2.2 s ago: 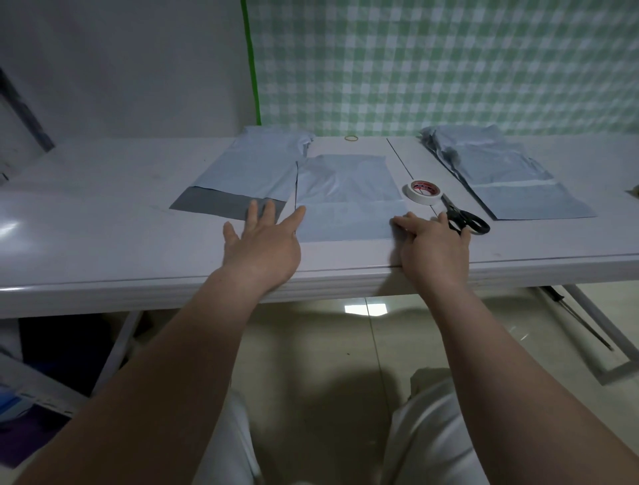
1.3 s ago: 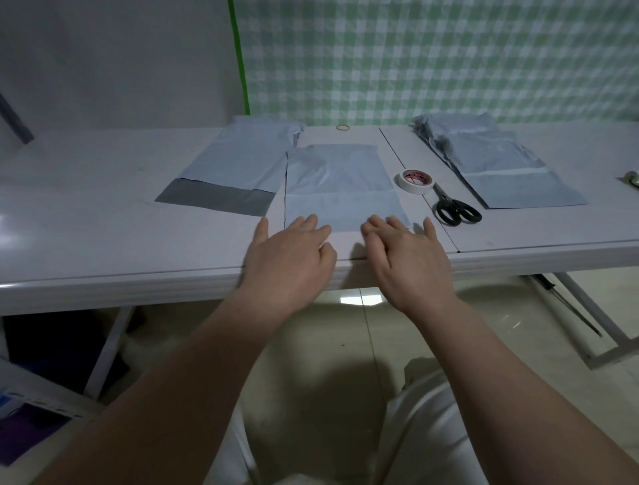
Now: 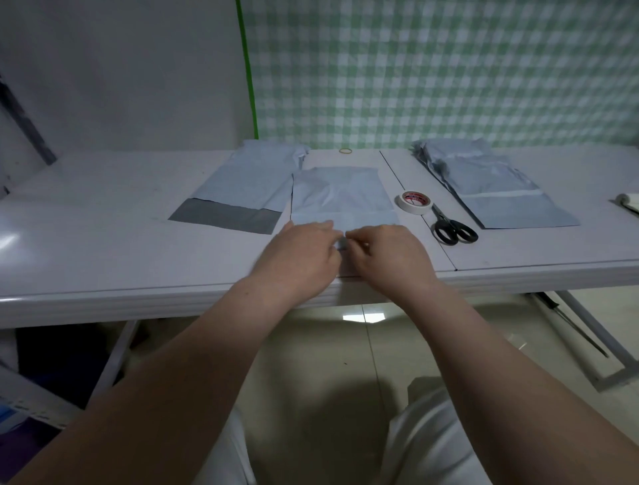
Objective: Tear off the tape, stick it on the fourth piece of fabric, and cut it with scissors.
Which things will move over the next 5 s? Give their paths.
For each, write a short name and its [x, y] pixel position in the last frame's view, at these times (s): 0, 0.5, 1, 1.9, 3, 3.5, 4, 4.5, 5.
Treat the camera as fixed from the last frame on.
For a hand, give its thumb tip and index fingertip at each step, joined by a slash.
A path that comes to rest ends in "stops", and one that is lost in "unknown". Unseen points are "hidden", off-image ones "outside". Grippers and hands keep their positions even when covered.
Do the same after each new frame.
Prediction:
white tape roll: [414, 202] [408, 197] [394, 169] [345, 189] [340, 191] [347, 199] [347, 199] [347, 189] [357, 179]
left hand: [330, 245]/[341, 241] [333, 208]/[343, 210] [340, 198]/[354, 182] [337, 193]/[342, 180] [353, 196]/[357, 170] [331, 181]/[344, 177] [324, 176]/[327, 179] [316, 170]/[322, 178] [314, 167]/[330, 175]
right hand: [351, 234]/[350, 243] [411, 190]/[413, 192] [396, 168]/[398, 178] [355, 200]/[344, 186] [335, 215]/[342, 199] [347, 211]/[346, 209] [344, 209]/[344, 207] [340, 186]/[345, 194] [345, 174]/[359, 189]

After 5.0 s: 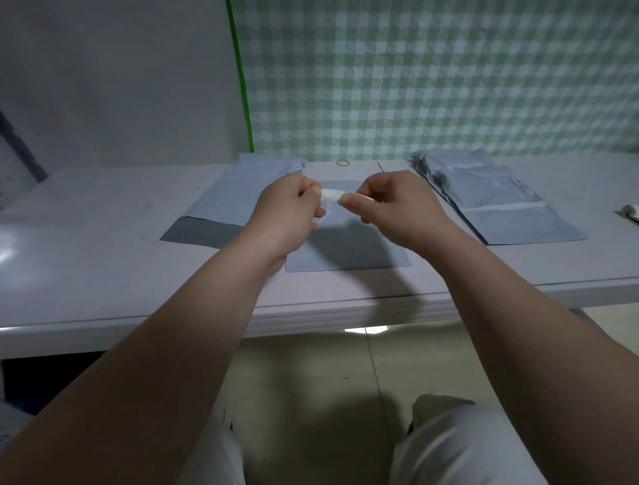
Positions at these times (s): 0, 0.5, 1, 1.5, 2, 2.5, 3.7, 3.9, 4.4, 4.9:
white tape roll: [354, 200] [338, 197] [330, 199] [327, 205] [323, 207] [320, 211] [320, 215] [326, 215] [330, 215] [339, 217]
left hand: [310, 186]/[326, 195] [302, 194]/[297, 201] [292, 211]/[287, 216] [292, 224]/[289, 226] [290, 227]/[287, 229] [284, 223]/[285, 232] [304, 249]/[300, 235] [304, 249]/[300, 229] [327, 247]/[310, 221] [326, 248]/[309, 220]
right hand: [342, 194]/[357, 209] [319, 175]/[333, 190] [324, 207]/[333, 208] [319, 215]/[325, 216] [312, 221]/[322, 218] [310, 221]/[320, 216] [305, 227]/[320, 219] [306, 231]/[323, 209] [335, 215]/[344, 218] [356, 209]/[350, 203]

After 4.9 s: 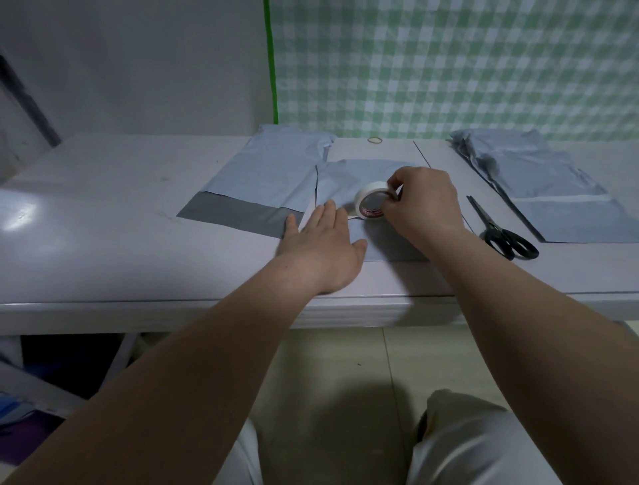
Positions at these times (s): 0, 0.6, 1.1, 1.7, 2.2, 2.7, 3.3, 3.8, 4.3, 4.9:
white tape roll: [374, 201] [387, 199] [381, 200] [388, 200] [399, 202] [400, 202] [395, 201] [390, 199] [405, 202] [410, 200]
left hand: [360, 235]/[339, 203] [359, 233]/[344, 203] [378, 229]/[354, 202] [381, 230]/[355, 201] [382, 229]/[357, 198] [378, 235]/[345, 212] [398, 236]/[373, 222] [395, 232]/[376, 223] [398, 234]/[372, 228] [399, 233]/[378, 229]
right hand: [395, 193]/[388, 187] [406, 194]/[406, 189] [401, 201]/[401, 198] [412, 195]/[405, 185] [427, 193]/[420, 183] [428, 205]/[424, 195] [421, 202]/[415, 192] [409, 195]/[409, 196] [434, 197]/[429, 198] [441, 198]/[428, 182]

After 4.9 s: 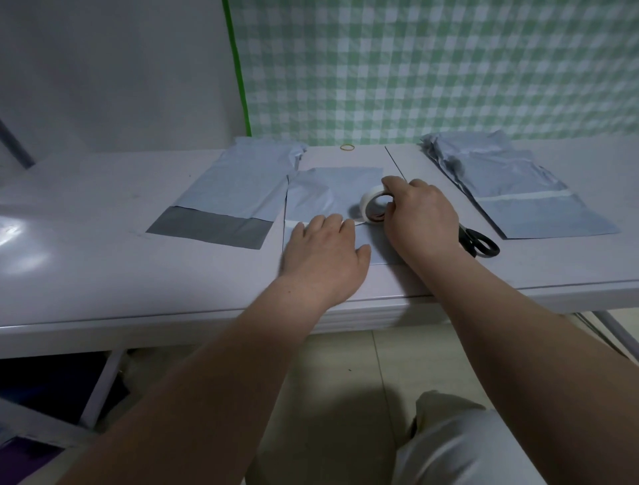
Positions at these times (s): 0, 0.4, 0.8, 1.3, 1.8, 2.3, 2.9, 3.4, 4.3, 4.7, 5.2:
white tape roll: [376, 205] [374, 205] [376, 206] [393, 205] [393, 206] [390, 206] [396, 205] [410, 204] [404, 206] [416, 204] [418, 203]
left hand: [363, 238]/[346, 235] [376, 239]/[357, 230] [378, 242]/[355, 229] [376, 242]/[356, 228] [384, 239]/[360, 215] [394, 241]/[373, 208] [395, 241]/[371, 211] [393, 241]/[370, 212] [415, 240]/[388, 208] [416, 244]/[388, 211] [422, 244]/[394, 216]
right hand: [404, 201]/[393, 187] [397, 200]/[387, 179] [396, 196]/[394, 189] [428, 194]/[417, 185] [424, 218]/[413, 211] [411, 198]/[412, 196] [424, 194]/[415, 181] [449, 207]/[437, 190] [423, 193]/[424, 189] [449, 194]/[441, 180] [451, 190]/[444, 180]

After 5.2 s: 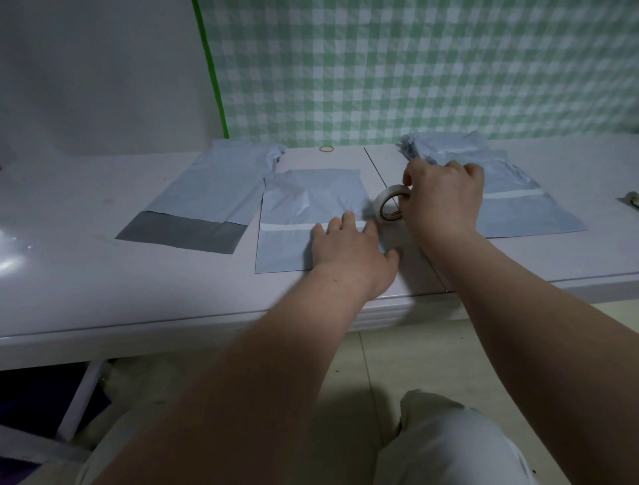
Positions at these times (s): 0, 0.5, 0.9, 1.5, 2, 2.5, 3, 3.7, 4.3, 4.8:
white tape roll: [392, 204] [369, 206] [356, 206] [363, 205] [370, 205] [377, 205] [365, 204] [357, 204] [354, 202] [352, 202]
black-handled scissors: [459, 241] [459, 241] [459, 241] [431, 231] [423, 222] [424, 226] [426, 236] [411, 246] [403, 245] [401, 246]
left hand: [395, 245]/[370, 217] [376, 243]/[353, 217] [350, 220]/[330, 204] [360, 210]/[346, 217] [348, 209]/[344, 213] [362, 203]/[350, 207] [355, 209]/[357, 203] [351, 215]/[347, 208] stops
right hand: [424, 190]/[418, 181] [397, 190]/[384, 182] [374, 192]/[363, 176] [450, 236]/[448, 229] [419, 235]/[431, 228] [416, 214]/[424, 246] [422, 219]/[433, 249] [406, 226]/[410, 251] [395, 228]/[402, 247] [395, 229]/[404, 248]

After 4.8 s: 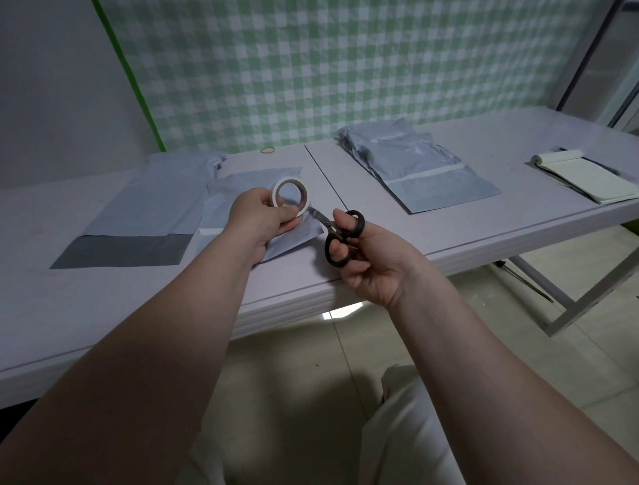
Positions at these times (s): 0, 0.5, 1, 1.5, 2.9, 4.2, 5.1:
white tape roll: [291, 197] [292, 198] [293, 198] [292, 199] [361, 211] stops
black-handled scissors: [335, 230] [332, 225] [330, 227] [330, 224] [390, 216] stops
left hand: [296, 210]/[286, 203] [297, 211]/[287, 203] [297, 210]/[286, 203] [296, 210]/[286, 202] [280, 217]/[280, 213] [245, 273]/[238, 238] [215, 295]/[196, 277]
right hand: [330, 216]/[340, 231] [326, 209]/[332, 229] [321, 211]/[329, 228] [320, 209]/[330, 225] [300, 212]/[297, 203] [256, 267]/[265, 239] [293, 267]/[318, 261]

